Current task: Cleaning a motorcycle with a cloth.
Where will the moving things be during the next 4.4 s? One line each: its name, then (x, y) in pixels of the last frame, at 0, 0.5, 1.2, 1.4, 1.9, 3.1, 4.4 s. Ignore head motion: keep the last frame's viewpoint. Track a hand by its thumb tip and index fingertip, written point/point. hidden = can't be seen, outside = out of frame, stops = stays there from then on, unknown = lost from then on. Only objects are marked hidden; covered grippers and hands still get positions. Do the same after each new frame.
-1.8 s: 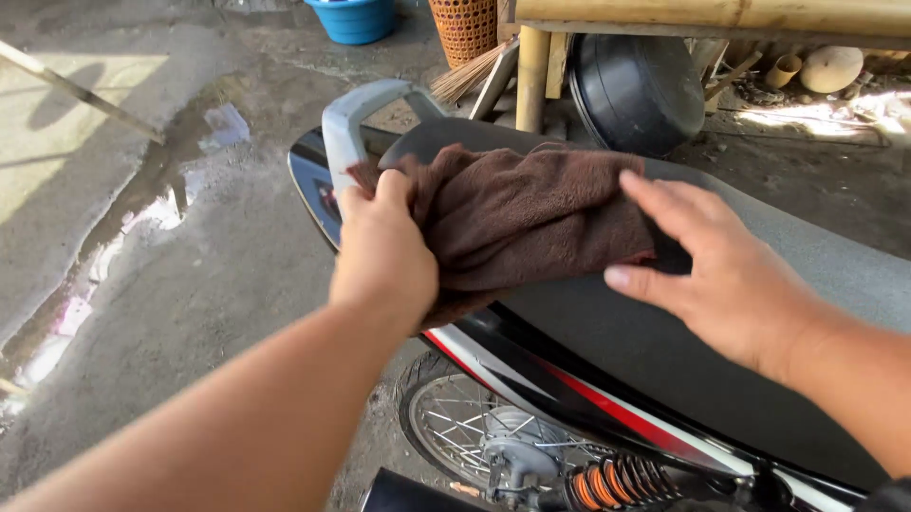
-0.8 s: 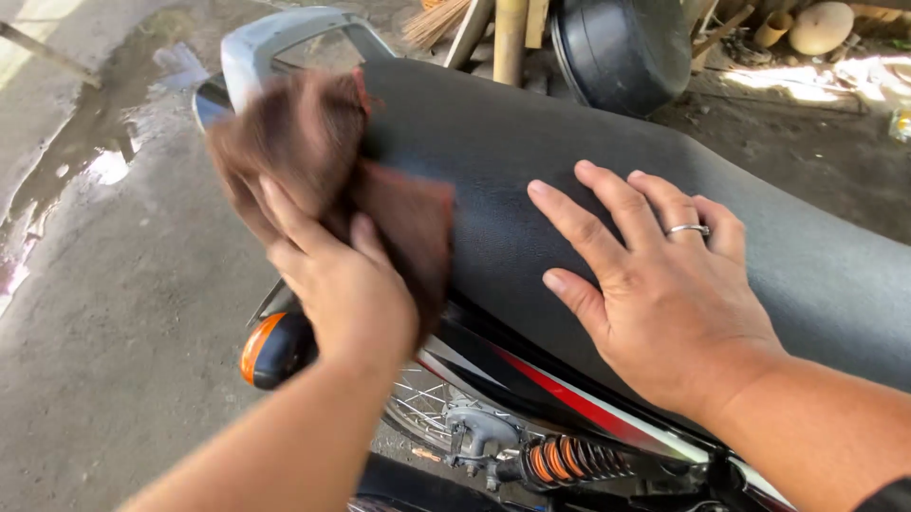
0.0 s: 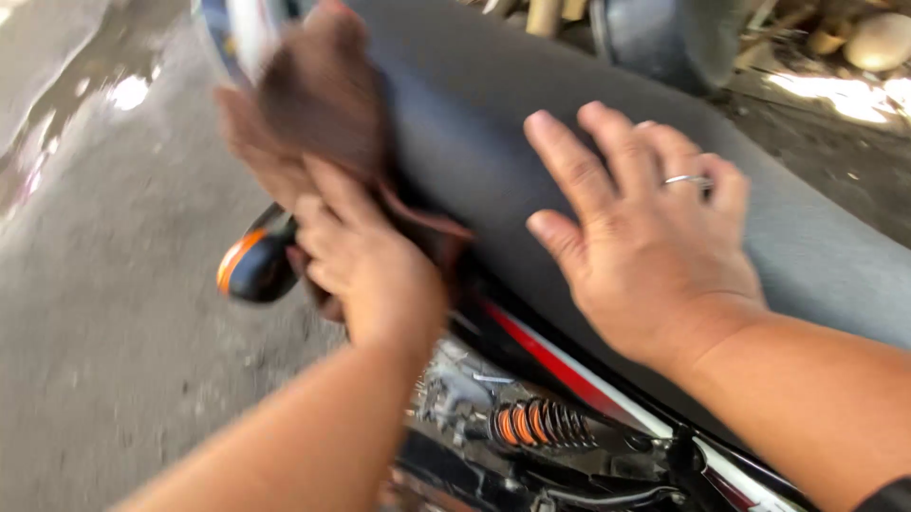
brown cloth: (330, 149) (134, 281) (300, 291) (286, 315) (298, 293) (243, 198) (170, 57)
left hand: (419, 221)/(316, 152) (70, 201)/(136, 176) (276, 273)/(278, 258) (225, 275)/(227, 247) (309, 301)/(282, 313) (275, 177)/(292, 187) (141, 11)/(210, 45)
right hand: (530, 231)/(528, 131) (498, 219)/(497, 124) (425, 254)/(367, 127) (426, 255)/(371, 132) (423, 254)/(363, 132) (396, 227)/(385, 100) (408, 223)/(401, 106)

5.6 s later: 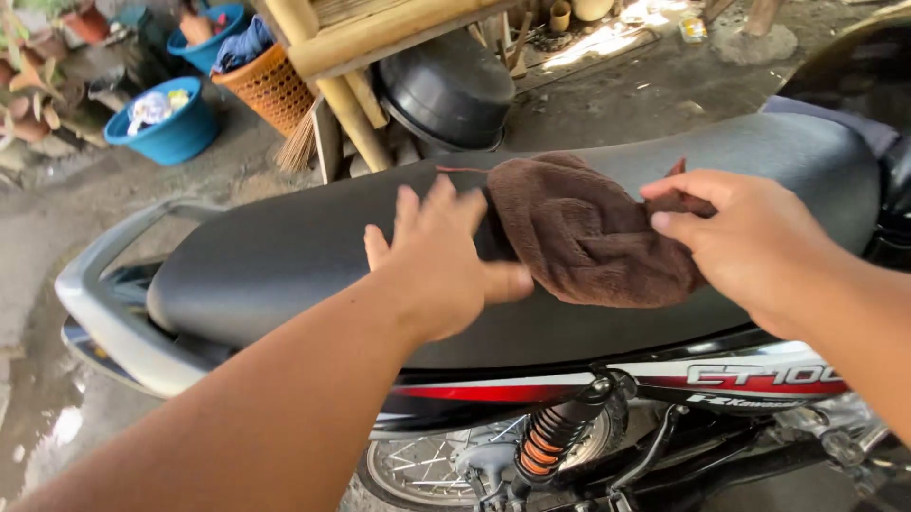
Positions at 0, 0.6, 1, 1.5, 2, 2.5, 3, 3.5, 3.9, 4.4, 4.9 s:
brown cloth: (591, 230) (586, 203) (595, 200) (815, 307) (767, 333) (788, 381) (795, 393) (815, 396) (795, 466) outside outside
left hand: (518, 261)/(476, 165) (532, 332)/(528, 181) (527, 322)/(525, 186) (571, 313)/(565, 180) (595, 325)/(634, 189) (598, 337)/(629, 206) (589, 337)/(625, 206) (614, 334)/(605, 205) (633, 354)/(632, 216) (618, 273)/(609, 209) outside
right hand: (657, 219)/(643, 204) (601, 252)/(581, 179) (574, 310)/(553, 190) (761, 357)/(797, 290) (705, 369)/(806, 314) (675, 385)/(764, 367) (788, 398)/(790, 389) (782, 430)/(763, 399) (760, 477)/(750, 464) outside outside

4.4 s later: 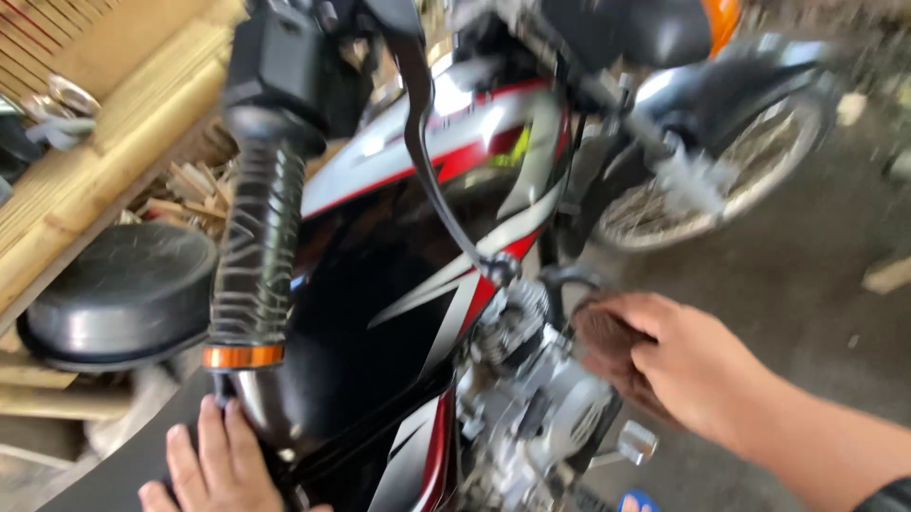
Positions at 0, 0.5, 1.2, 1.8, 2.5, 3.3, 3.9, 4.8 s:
brown cloth: (615, 346) outside (569, 69) outside (308, 21) (247, 129) (325, 16) outside
left hand: (288, 451)/(229, 410) (271, 204)/(277, 227) (307, 157)/(336, 258) (294, 179)/(324, 278) (302, 211)/(282, 240) (322, 288)/(274, 270) (310, 287)/(273, 267) (319, 291)/(284, 283)
right hand: (637, 351)/(596, 323) (723, 50)/(677, 11) (642, 119)/(616, 111) outside (383, 99)/(250, 36) (396, 159)/(293, 184) (383, 9)/(230, 33) (484, 91)/(366, 37)

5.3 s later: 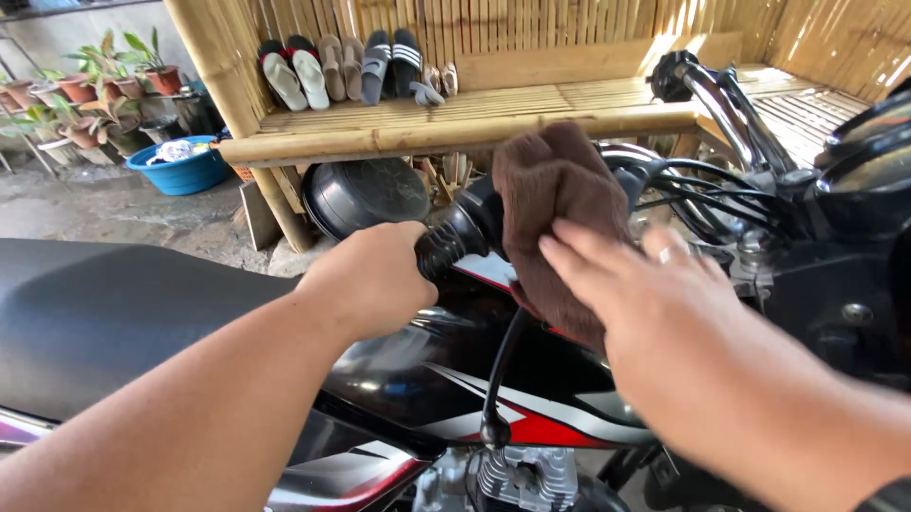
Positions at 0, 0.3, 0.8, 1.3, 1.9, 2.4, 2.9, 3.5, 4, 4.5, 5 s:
brown cloth: (562, 220) (562, 206) (579, 246) (664, 401) (535, 385) (518, 364) (537, 408) (505, 349) (397, 340) (434, 256) (429, 299)
left hand: (424, 288)/(414, 264) (428, 281)/(421, 255) (422, 284)/(415, 260) (425, 289)/(417, 255) (518, 343)/(504, 317) (464, 295)/(486, 269) (480, 384)/(453, 326) (297, 280)/(291, 273) (455, 252)/(439, 211) (439, 255)/(456, 216) (462, 236)/(411, 242)
right hand: (633, 326)/(557, 240) (608, 328)/(554, 228) (622, 349)/(568, 242) (716, 426)/(653, 323) (586, 446)/(546, 386) (582, 336)/(595, 325) (550, 346)/(528, 326) (604, 224)/(573, 185) (520, 259)/(492, 127) (497, 176)/(509, 167) (471, 178)/(488, 157)

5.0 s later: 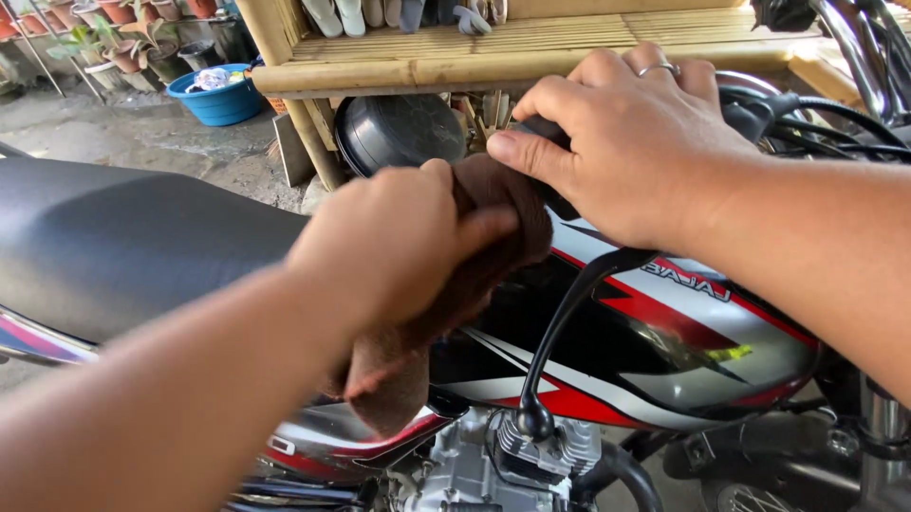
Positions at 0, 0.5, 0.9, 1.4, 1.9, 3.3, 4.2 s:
brown cloth: (448, 277) (437, 274) (440, 286) (439, 351) (411, 306) (288, 298) (591, 371)
left hand: (489, 212)/(433, 214) (424, 202)/(412, 200) (425, 211)/(415, 184) (357, 247)/(422, 258) (379, 222)/(375, 245) (249, 246)/(292, 257) (584, 320)/(563, 295)
right hand: (506, 148)/(527, 121) (501, 160)/(524, 128) (507, 149)/(531, 119) (500, 152)/(524, 122) (510, 149)/(530, 122) (621, 389)/(597, 303) (804, 331)/(716, 194)

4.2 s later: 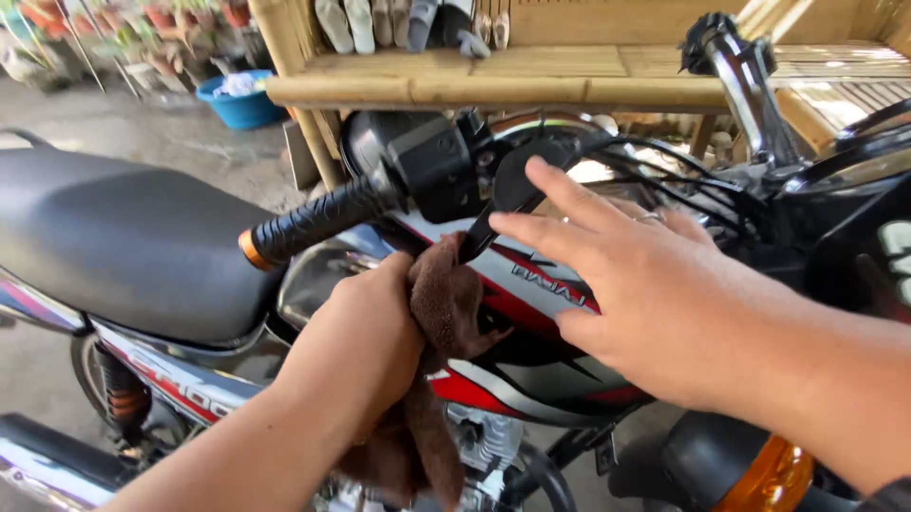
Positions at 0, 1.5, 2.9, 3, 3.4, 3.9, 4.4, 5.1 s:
brown cloth: (434, 348) (500, 258) (502, 257) (473, 284) (514, 210) (471, 259) (497, 247) (497, 250)
left hand: (427, 306)/(417, 287) (510, 263)/(481, 226) (501, 258)/(474, 230) (469, 280)/(450, 252) (511, 230)/(479, 207) (480, 253)/(445, 253) (487, 248)/(465, 239) (488, 249)/(467, 238)
right hand: (581, 311)/(511, 204) (598, 244)/(537, 179) (585, 246)/(526, 170) (587, 242)/(521, 171) (586, 245)/(522, 166) (584, 243)/(519, 169) stops

